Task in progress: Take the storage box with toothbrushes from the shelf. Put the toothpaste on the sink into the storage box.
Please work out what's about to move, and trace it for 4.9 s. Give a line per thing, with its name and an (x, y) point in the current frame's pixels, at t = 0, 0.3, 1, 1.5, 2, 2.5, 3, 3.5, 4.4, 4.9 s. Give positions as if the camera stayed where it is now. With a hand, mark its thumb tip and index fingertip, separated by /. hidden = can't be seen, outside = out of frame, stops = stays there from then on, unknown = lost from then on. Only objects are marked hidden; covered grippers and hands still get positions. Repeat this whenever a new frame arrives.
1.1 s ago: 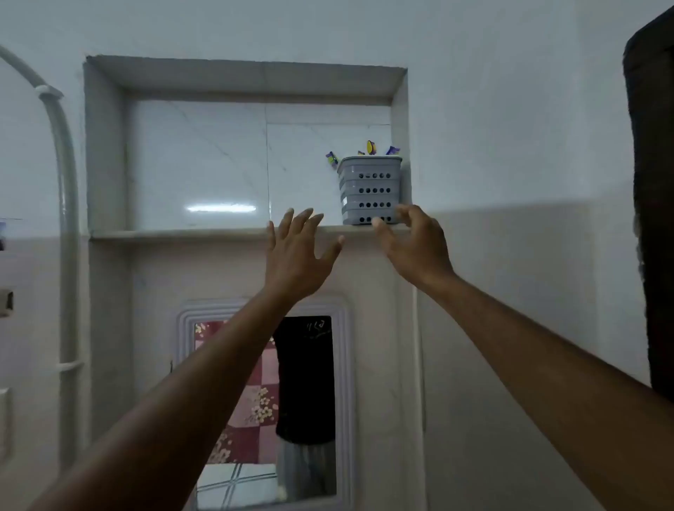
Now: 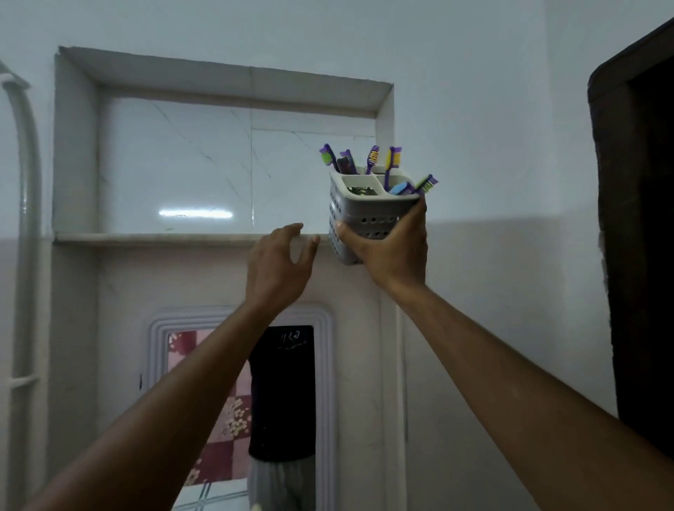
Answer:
gray perforated storage box with toothbrushes: (374, 216) (388, 292) outside outside outside outside outside outside outside outside
left hand: (315, 236)/(300, 225) (328, 306)/(305, 288) outside outside outside outside outside outside outside outside
right hand: (336, 220)/(410, 190) (352, 303)/(423, 261) outside outside outside outside outside outside outside outside

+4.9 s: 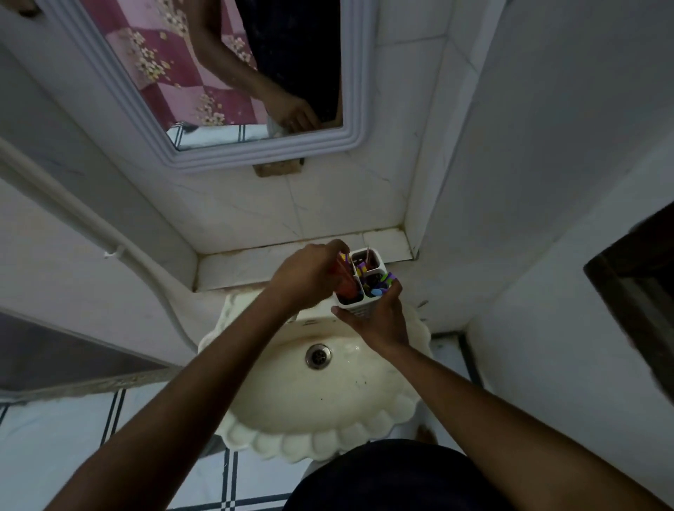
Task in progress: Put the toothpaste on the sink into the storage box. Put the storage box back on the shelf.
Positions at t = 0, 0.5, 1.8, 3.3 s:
gray perforated storage box with toothbrushes: (361, 281) (366, 282) outside hidden
orange-red toothpaste tube: (347, 282) (354, 287) outside hidden
left hand: (338, 271)/(344, 253) (345, 279)/(348, 264) outside unknown
right hand: (332, 309)/(384, 277) (334, 310)/(386, 280) outside unknown

